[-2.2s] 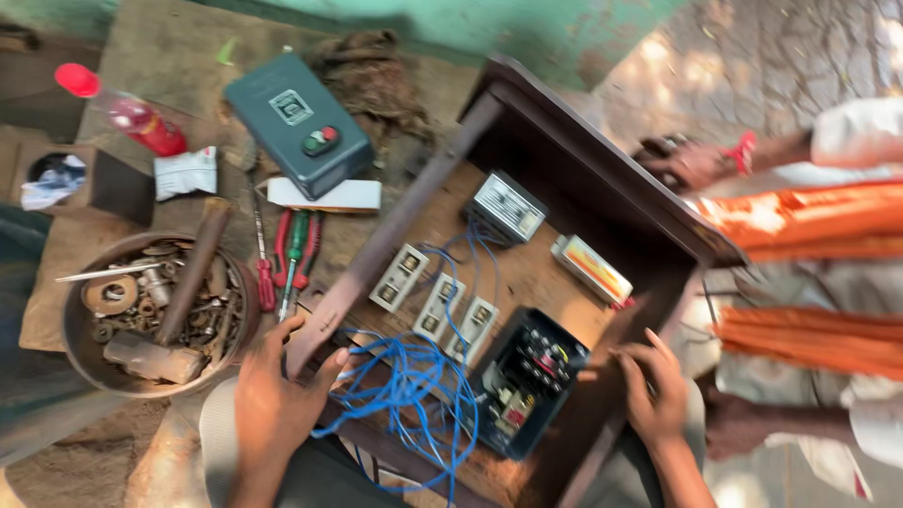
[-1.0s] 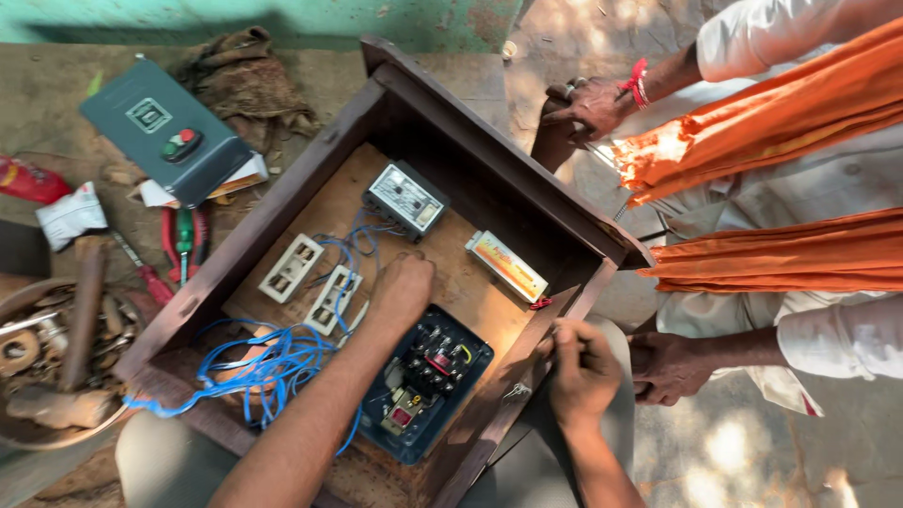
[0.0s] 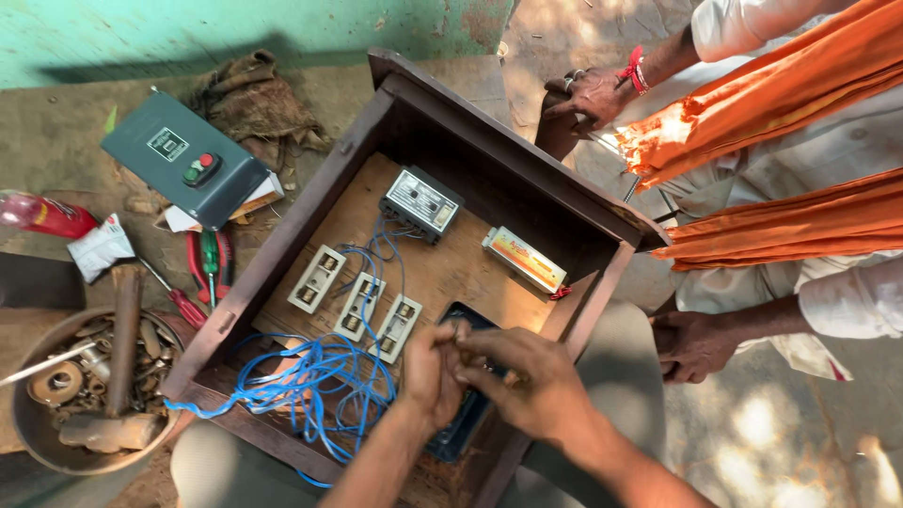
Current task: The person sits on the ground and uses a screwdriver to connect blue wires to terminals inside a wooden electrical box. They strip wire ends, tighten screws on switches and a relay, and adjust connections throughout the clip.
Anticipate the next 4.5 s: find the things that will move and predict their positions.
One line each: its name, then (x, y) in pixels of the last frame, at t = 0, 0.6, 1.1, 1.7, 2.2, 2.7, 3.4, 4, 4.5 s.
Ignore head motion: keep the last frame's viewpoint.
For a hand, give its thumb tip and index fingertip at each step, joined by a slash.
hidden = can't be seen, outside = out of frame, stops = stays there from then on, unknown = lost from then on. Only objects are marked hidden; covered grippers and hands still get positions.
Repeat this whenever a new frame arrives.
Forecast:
green-handled screwdriver: (210, 272) (210, 272) (210, 272) (210, 272) (210, 272) (254, 283) (252, 312) outside outside
white rectangular component with orange label: (526, 261) (503, 284) (495, 287) (501, 294) stops
left hand: (445, 328)/(457, 340) (400, 375)/(406, 391) (400, 369)/(406, 383) (429, 372)/(438, 376) (202, 437)/(229, 438) (161, 431)/(182, 434) (180, 407)/(201, 399) outside outside
right hand: (474, 372)/(471, 339) (517, 309)/(526, 289) (510, 303)/(512, 294) (488, 329)/(493, 315) (338, 353)/(330, 341) (255, 249)/(254, 246) (302, 311)/(286, 279) outside outside

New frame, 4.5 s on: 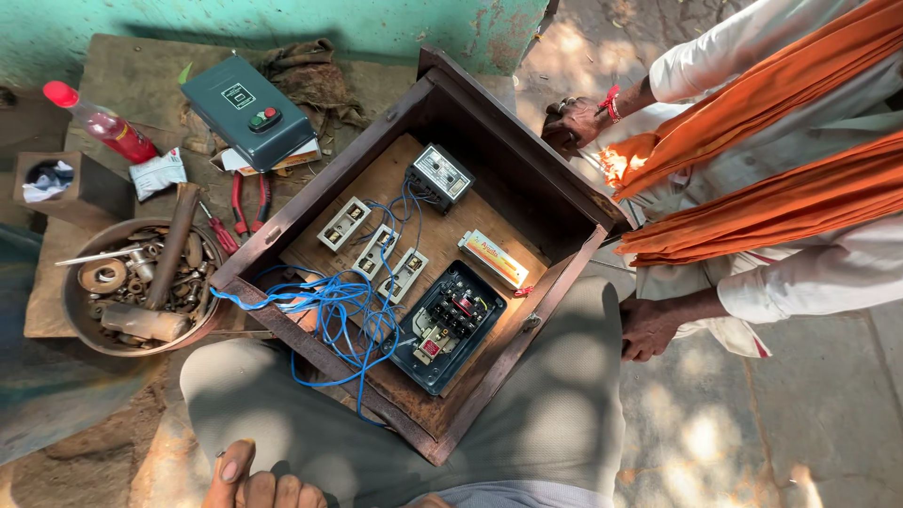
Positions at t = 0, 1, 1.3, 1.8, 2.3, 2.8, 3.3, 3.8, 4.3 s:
green-handled screwdriver: (370, 494) (456, 477) (433, 495) (436, 497) (439, 492) (539, 425) (540, 424) (538, 249) (482, 217)
left hand: (229, 453)/(231, 472) (402, 431)/(393, 442) (420, 432)/(410, 443) (424, 442)/(421, 452) (434, 440)/(436, 457) (401, 433)/(407, 427) (411, 423)/(413, 420) (455, 262)/(466, 247) (464, 267)/(470, 236)
right hand: outside/(402, 498) (469, 486)/(459, 455) outside/(454, 484) outside/(455, 485) outside/(454, 497) (560, 444)/(570, 424) (558, 447)/(565, 424) (553, 264)/(568, 254) (502, 220)/(505, 219)

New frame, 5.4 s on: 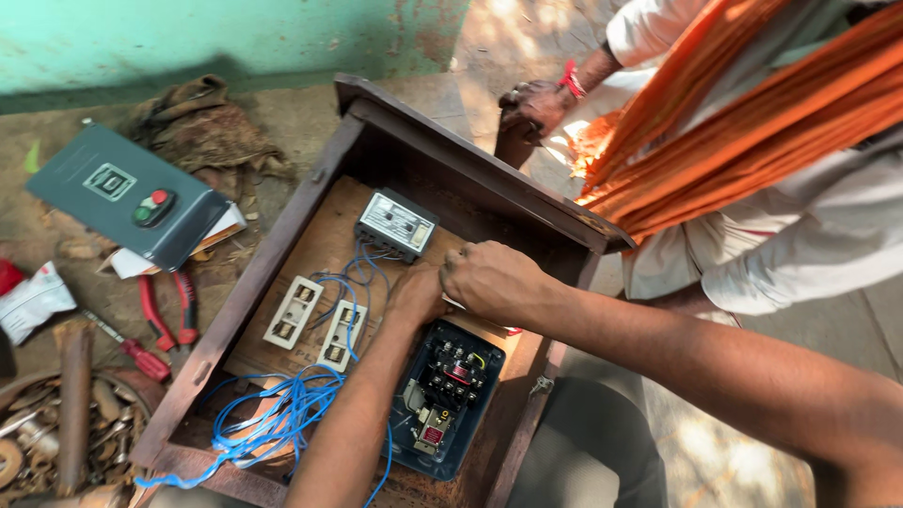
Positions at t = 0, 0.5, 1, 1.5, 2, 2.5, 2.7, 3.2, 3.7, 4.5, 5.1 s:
green-handled screwdriver: hidden hidden (449, 280) (476, 280) (455, 283) (439, 278) (431, 277) (423, 276) (424, 277) hidden hidden
white rectangular component with orange label: (473, 309) (473, 306) (473, 304) (486, 302) (482, 304) (455, 297) (446, 294) (442, 297) (456, 302) (446, 291) (463, 295)
left hand: (449, 303)/(447, 286) (449, 298)/(449, 289) (453, 310)/(454, 276) (455, 305)/(460, 270) (455, 309)/(457, 268) (439, 308)/(441, 267) (433, 306)/(434, 264) (432, 304)/(434, 263) (437, 306)/(436, 263) (435, 294)/(435, 256) (432, 292)/(437, 256)
right hand: (459, 283)/(467, 277) (452, 294)/(470, 277) (469, 284)/(476, 280) (500, 288)/(504, 273) (482, 285)/(494, 283) (463, 290)/(476, 293) (457, 286)/(470, 288) (441, 284)/(466, 288) (444, 282)/(472, 277) (445, 273)/(476, 276) (446, 271)/(475, 267)

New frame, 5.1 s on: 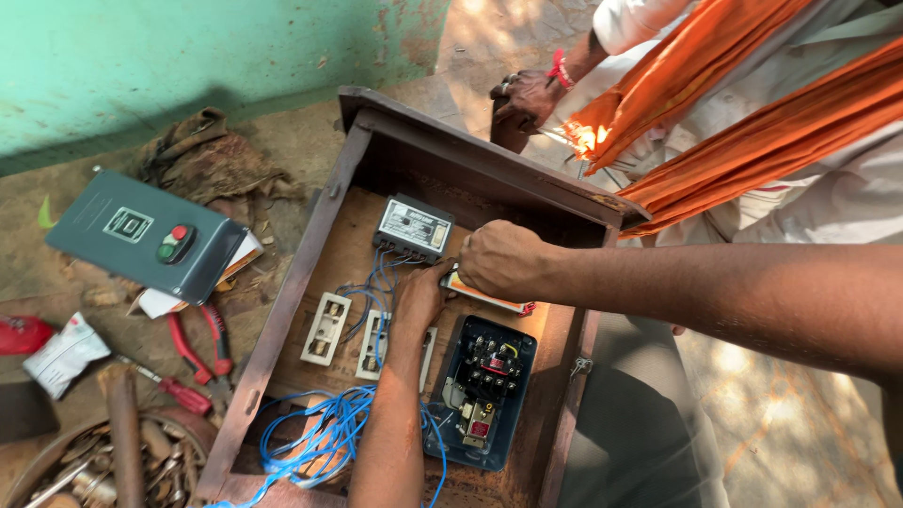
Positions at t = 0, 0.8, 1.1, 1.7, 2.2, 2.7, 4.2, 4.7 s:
green-handled screwdriver: hidden hidden hidden hidden (453, 265) (470, 259) (561, 276) (563, 273)
white rectangular component with orange label: (485, 292) (487, 298) (490, 301) (487, 293) (487, 293) (487, 293) (504, 289) (507, 285)
left hand: (454, 294)/(452, 258) (450, 294)/(447, 259) (450, 297)/(444, 268) (444, 312)/(428, 275) (455, 341)/(431, 319) (449, 332)/(425, 309) (476, 293)/(475, 261) (473, 293)/(471, 247)
right hand: (469, 270)/(497, 262) (466, 278)/(489, 266) (464, 278)/(485, 264) (465, 264)/(475, 255) (462, 266)/(480, 262) (487, 254)/(494, 256) (570, 290)/(572, 270) (569, 287)/(573, 267)

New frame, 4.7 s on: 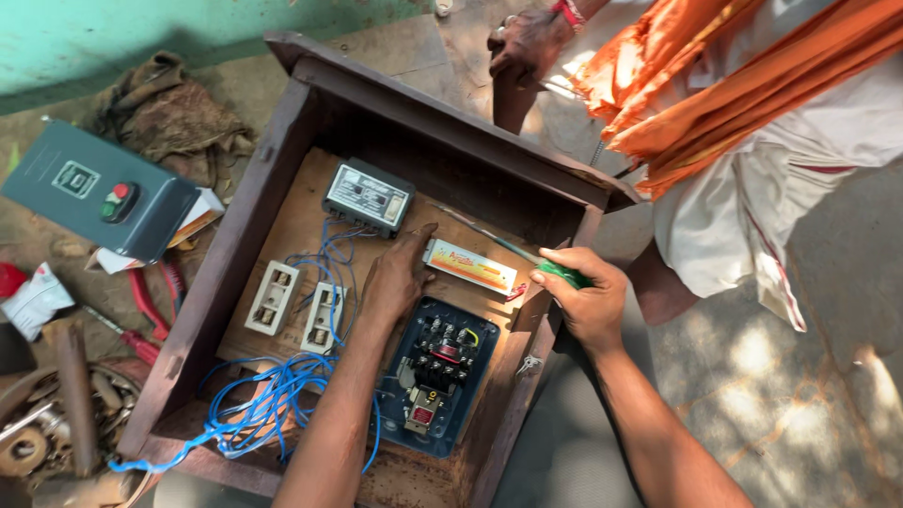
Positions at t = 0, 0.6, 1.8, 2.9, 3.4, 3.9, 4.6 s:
green-handled screwdriver: (533, 260) (463, 366) (253, 359) (212, 410) (234, 390) (231, 387) (241, 383)
white rectangular component with orange label: (470, 267) (440, 276) (395, 259) (381, 275) (381, 275) (381, 275) (398, 273)
bunch of thin blue and black wires: (333, 251) (333, 251) (333, 251) (359, 244) (441, 176) (503, 224) (474, 264)
left hand: (437, 271)/(436, 221) (388, 383)/(406, 351) (227, 338)/(265, 351) (176, 393)/(232, 407) (200, 367)/(247, 387) (202, 363)/(247, 386) (211, 359)/(252, 381)
right hand: (538, 276)/(545, 254) (475, 392)/(481, 364) (421, 272)/(420, 245) (372, 251)/(365, 242) (460, 142)/(478, 150) (559, 241)/(538, 225) (369, 263)/(373, 244)

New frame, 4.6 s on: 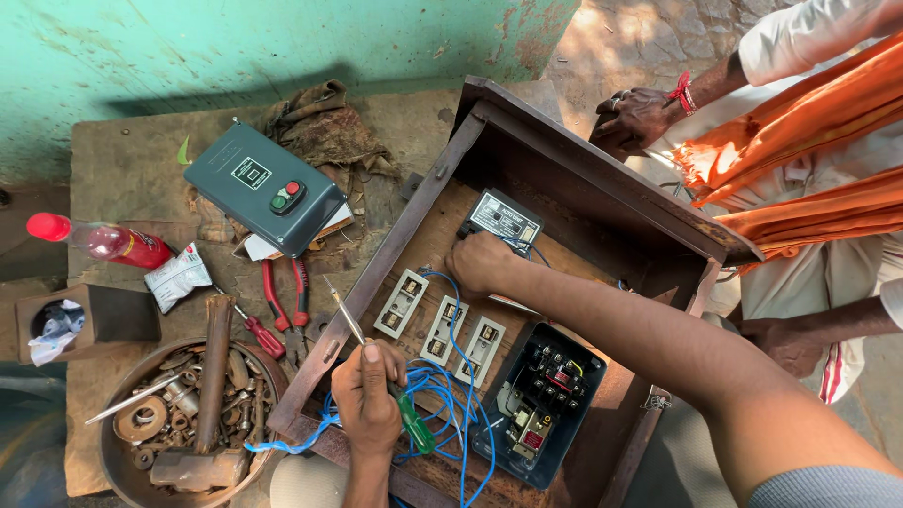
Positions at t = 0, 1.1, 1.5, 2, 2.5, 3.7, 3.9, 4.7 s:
green-handled screwdriver: (387, 377) (381, 371) (384, 366) (383, 366) (383, 362) (637, 368) (628, 377) (581, 306)
white rectangular component with orange label: (505, 299) (506, 288) (484, 273) stops
left hand: (369, 348)/(390, 377) (368, 345)/(390, 374) (371, 338)/(391, 367) (369, 339)/(390, 368) (368, 337)/(391, 366) (455, 318)/(459, 298) (484, 331)/(494, 320) (502, 299)/(495, 263)
right hand: (467, 287)/(471, 271) (516, 311)/(525, 287) (489, 296)/(497, 259) (482, 298)/(492, 264) (478, 293)/(489, 258) (663, 381)/(647, 371) (653, 390)/(639, 374) (592, 315)/(598, 309)

